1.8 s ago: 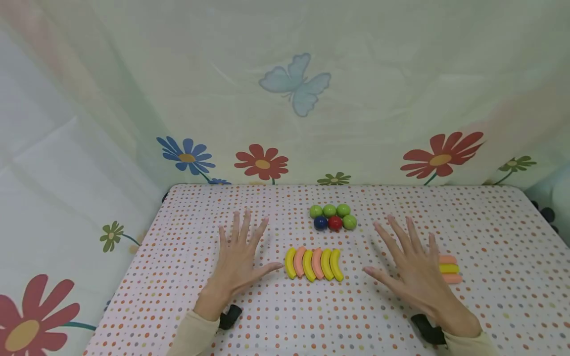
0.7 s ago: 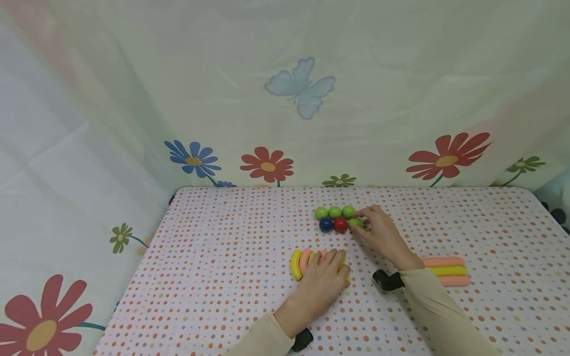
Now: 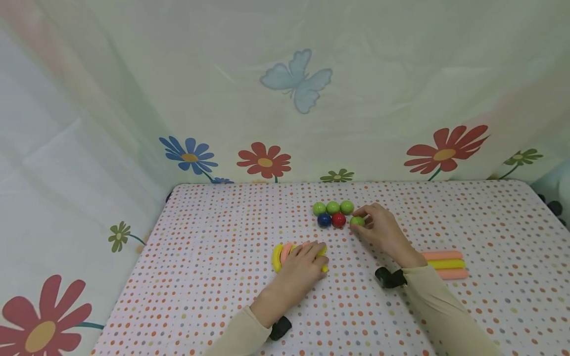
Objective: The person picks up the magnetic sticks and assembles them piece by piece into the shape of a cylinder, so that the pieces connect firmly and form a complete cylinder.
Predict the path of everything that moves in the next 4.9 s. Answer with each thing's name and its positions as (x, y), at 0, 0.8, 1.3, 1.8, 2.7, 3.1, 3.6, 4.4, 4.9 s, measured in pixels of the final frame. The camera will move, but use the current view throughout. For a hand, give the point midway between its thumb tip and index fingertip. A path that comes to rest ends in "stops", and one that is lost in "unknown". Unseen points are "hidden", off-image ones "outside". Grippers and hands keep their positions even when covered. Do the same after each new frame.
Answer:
green magnetic ball: (358, 222) (358, 225) (347, 240) (333, 251) (365, 261) (376, 270) (375, 260) (365, 245) (364, 246)
blue magnetic ball: (324, 221) (324, 221) (324, 221) (324, 221) (326, 221) (329, 222) (322, 236) (325, 249) (327, 248)
yellow curved magnetic stick: (323, 258) (305, 248) (316, 255) (319, 254) (341, 263) (351, 272) (352, 260) (343, 240) (343, 240)
pink curved magnetic stick: (309, 250) (286, 249) stops
yellow curved magnetic stick: (293, 248) (276, 256) stops
pink curved magnetic stick: (285, 253) (267, 255) stops
yellow curved magnetic stick: (277, 258) (258, 258) stops
left hand: (339, 267) (323, 258) (326, 256) (330, 256) (336, 226) (340, 224) (336, 237) (338, 250) (341, 250)
right hand: (366, 222) (365, 226) (355, 243) (339, 255) (367, 265) (378, 274) (377, 264) (370, 246) (369, 246)

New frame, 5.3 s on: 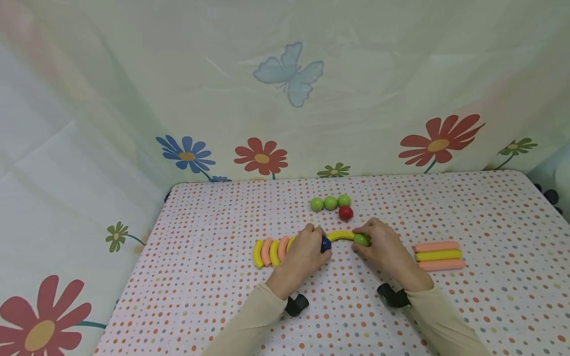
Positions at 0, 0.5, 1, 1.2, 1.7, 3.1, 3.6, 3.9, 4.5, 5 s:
green magnetic ball: (362, 240) (359, 238) (363, 242) (364, 247) (368, 260) hidden (368, 270) (370, 275) stops
blue magnetic ball: (325, 244) (325, 245) (324, 243) (330, 238) (333, 237) (333, 237) (338, 237) (349, 238) (361, 238) (361, 238)
yellow curved magnetic stick: (341, 235) (341, 235) (345, 238) (351, 237) (354, 239) (351, 238) (352, 241) (362, 244) (376, 259) (376, 259)
yellow curved magnetic stick: (291, 242) (291, 242) (297, 241) (300, 240) (314, 245) (321, 241) (324, 240) (328, 239) (340, 234) (340, 233)
pink curved magnetic stick: (282, 248) (282, 248) (282, 248) (282, 248) (282, 248) (282, 248) (282, 248) (287, 248) (298, 247) (299, 245)
left hand: (339, 245) (339, 245) (315, 242) (312, 244) (325, 247) (334, 243) (335, 243) (325, 238) (309, 245) (310, 247)
right hand: (366, 241) (360, 237) (362, 242) (369, 243) (372, 244) (350, 238) (348, 239) (358, 239) (371, 239) (371, 240)

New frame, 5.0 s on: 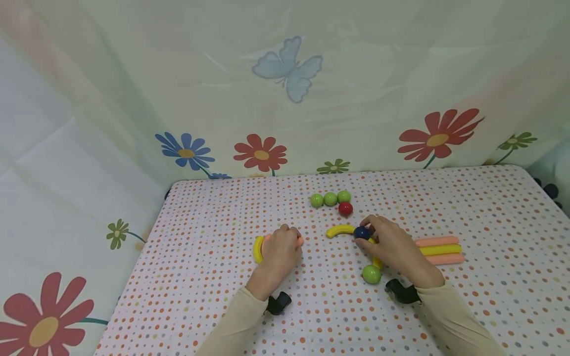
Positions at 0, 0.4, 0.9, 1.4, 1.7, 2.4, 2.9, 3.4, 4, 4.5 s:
blue magnetic ball: (362, 234) (361, 234) (363, 235) (362, 235) (362, 234) (362, 234) (362, 235) (360, 235) (360, 236) (353, 265)
red magnetic ball: (346, 209) (346, 209) (335, 217) (324, 227) (317, 232) (325, 234) stops
pink curved magnetic stick: (299, 241) hidden hidden hidden hidden hidden hidden (305, 245) (311, 243) (311, 249)
left hand: (311, 244) (342, 216) (360, 213) (350, 215) (330, 232) (342, 238) (319, 238) (315, 249) (326, 244) (328, 243)
right hand: (371, 236) (371, 235) (372, 236) (372, 236) (371, 236) (372, 236) (366, 235) (366, 236) (368, 234) (374, 283)

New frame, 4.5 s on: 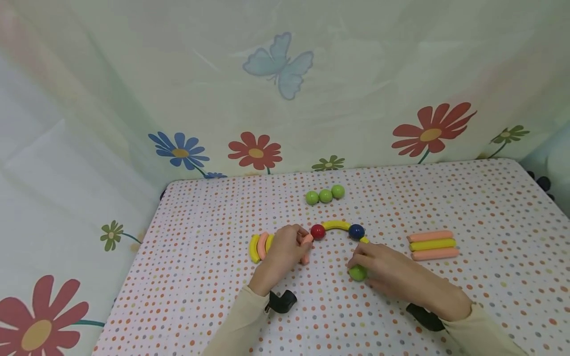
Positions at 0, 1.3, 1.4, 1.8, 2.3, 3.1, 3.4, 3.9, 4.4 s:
green magnetic ball: (357, 272) (308, 264) stops
blue magnetic ball: (356, 231) (356, 231) (356, 231) (356, 231) (356, 231) (350, 264) (351, 265) hidden hidden
yellow curved magnetic stick: (365, 242) hidden hidden (329, 276) stops
pink curved magnetic stick: (306, 246) (307, 240) (307, 240) (306, 243) (311, 238) stops
right hand: (370, 279) (318, 267) (318, 267) (337, 239) (332, 234) (357, 271) (360, 270) (326, 267) (318, 263)

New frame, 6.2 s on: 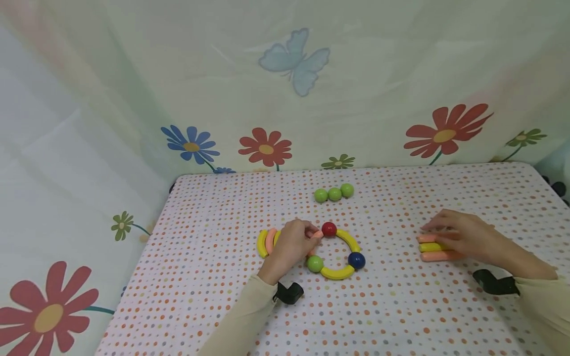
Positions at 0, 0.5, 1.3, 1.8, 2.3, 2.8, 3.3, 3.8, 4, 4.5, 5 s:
pink straight magnetic stick: (433, 237) (411, 228) (328, 212) stops
yellow straight magnetic stick: (432, 247) (432, 247) (432, 247) (432, 247) (432, 247) (436, 247) (423, 239) (366, 242) (353, 245) (355, 248) (358, 248)
right hand: (441, 237) (412, 229) (340, 209) (342, 213) (373, 221) (446, 246) (432, 242) (380, 247) (370, 248) (369, 250) (398, 248)

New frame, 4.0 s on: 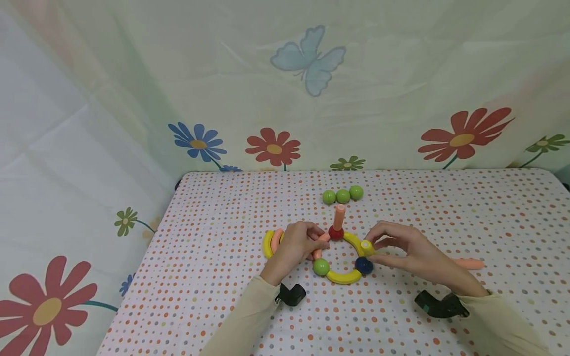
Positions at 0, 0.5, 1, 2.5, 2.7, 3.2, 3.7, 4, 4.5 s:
pink straight magnetic stick: (466, 264) (466, 264) (466, 264) (354, 207) (332, 220) (317, 246) (318, 251) (318, 253) (319, 257)
right hand: (380, 253) (379, 255) (410, 253) (363, 212) (343, 225) (326, 248) (325, 252) (327, 255) (340, 252)

